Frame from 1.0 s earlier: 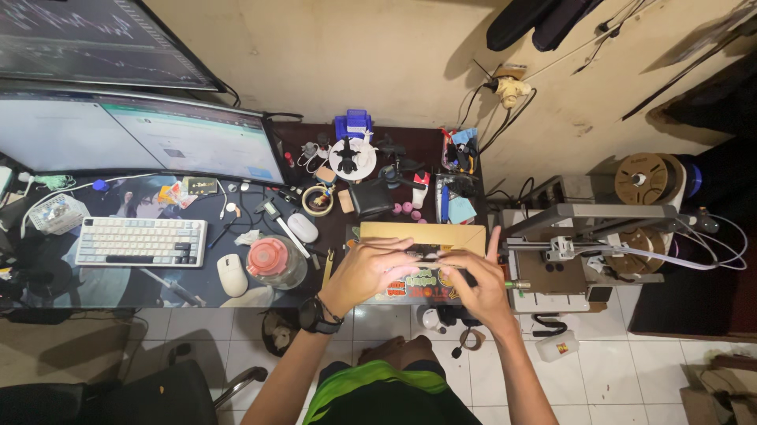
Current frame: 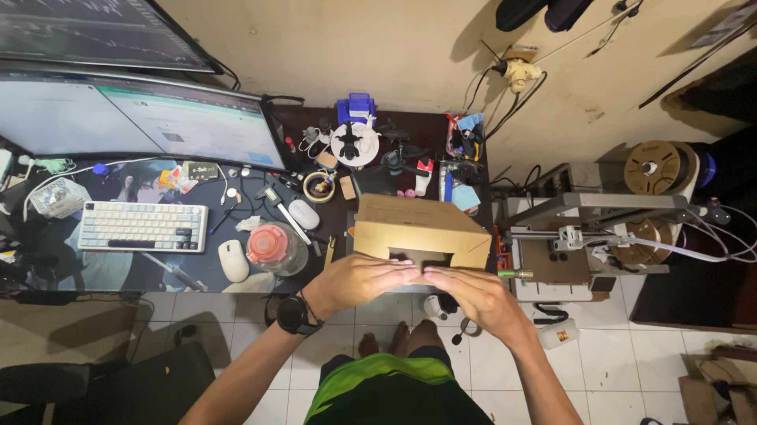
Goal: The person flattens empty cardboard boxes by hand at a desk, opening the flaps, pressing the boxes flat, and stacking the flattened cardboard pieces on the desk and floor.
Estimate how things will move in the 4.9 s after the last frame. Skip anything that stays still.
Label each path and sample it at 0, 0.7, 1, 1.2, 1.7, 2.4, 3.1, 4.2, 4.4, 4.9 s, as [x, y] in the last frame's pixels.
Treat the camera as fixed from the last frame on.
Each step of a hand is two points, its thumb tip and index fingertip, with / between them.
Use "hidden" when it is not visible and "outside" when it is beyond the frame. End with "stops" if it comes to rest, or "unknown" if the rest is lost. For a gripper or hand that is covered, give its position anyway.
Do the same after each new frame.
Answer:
brown cardboard filament box: [421, 235] [432, 230] [444, 204] [434, 205] [460, 202] [476, 188] [468, 201] [470, 209] [472, 213] [471, 225]
left hand: [393, 285]/[417, 272] [392, 264]/[395, 219] [412, 247]/[408, 212] [430, 245]/[421, 209] [455, 246]/[449, 214] [461, 244]/[466, 228] [436, 244]/[437, 214] [432, 245]/[423, 209] [431, 247]/[423, 208] [452, 238]/[415, 201]
right hand: [450, 287]/[432, 273] [477, 263]/[476, 254] [452, 252]/[453, 246] [460, 255]/[463, 245] [482, 261]/[496, 236] [535, 209]/[563, 180] [520, 227]/[525, 185] [531, 212]/[525, 197] [533, 215]/[524, 205] [503, 234]/[500, 212]

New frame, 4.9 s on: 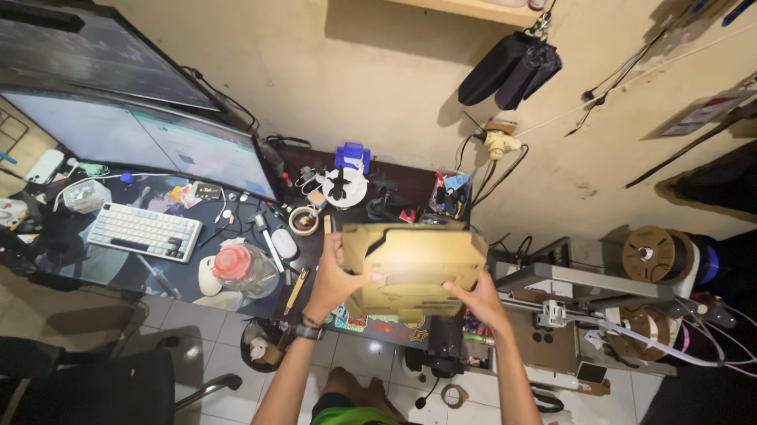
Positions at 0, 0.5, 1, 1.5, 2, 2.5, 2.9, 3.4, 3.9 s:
brown cardboard filament box: [410, 270] [400, 281] [365, 278] [352, 289] [355, 307] [370, 302] [377, 296] [379, 293] [378, 288]
left hand: [379, 276]/[353, 237] [372, 272]/[371, 260] [338, 299]/[319, 292] [312, 325]/[313, 315] [317, 320]/[311, 314] [359, 350]/[356, 346] [360, 310]/[360, 281] [369, 308]/[367, 278] [376, 308]/[372, 277]
right hand: [447, 286]/[452, 266] [438, 274]/[435, 269] [410, 286]/[410, 275] [376, 343]/[359, 316] [364, 343]/[364, 315] [372, 319]/[371, 290] [387, 322]/[381, 296] [378, 318]/[396, 297] [382, 372]/[397, 351]

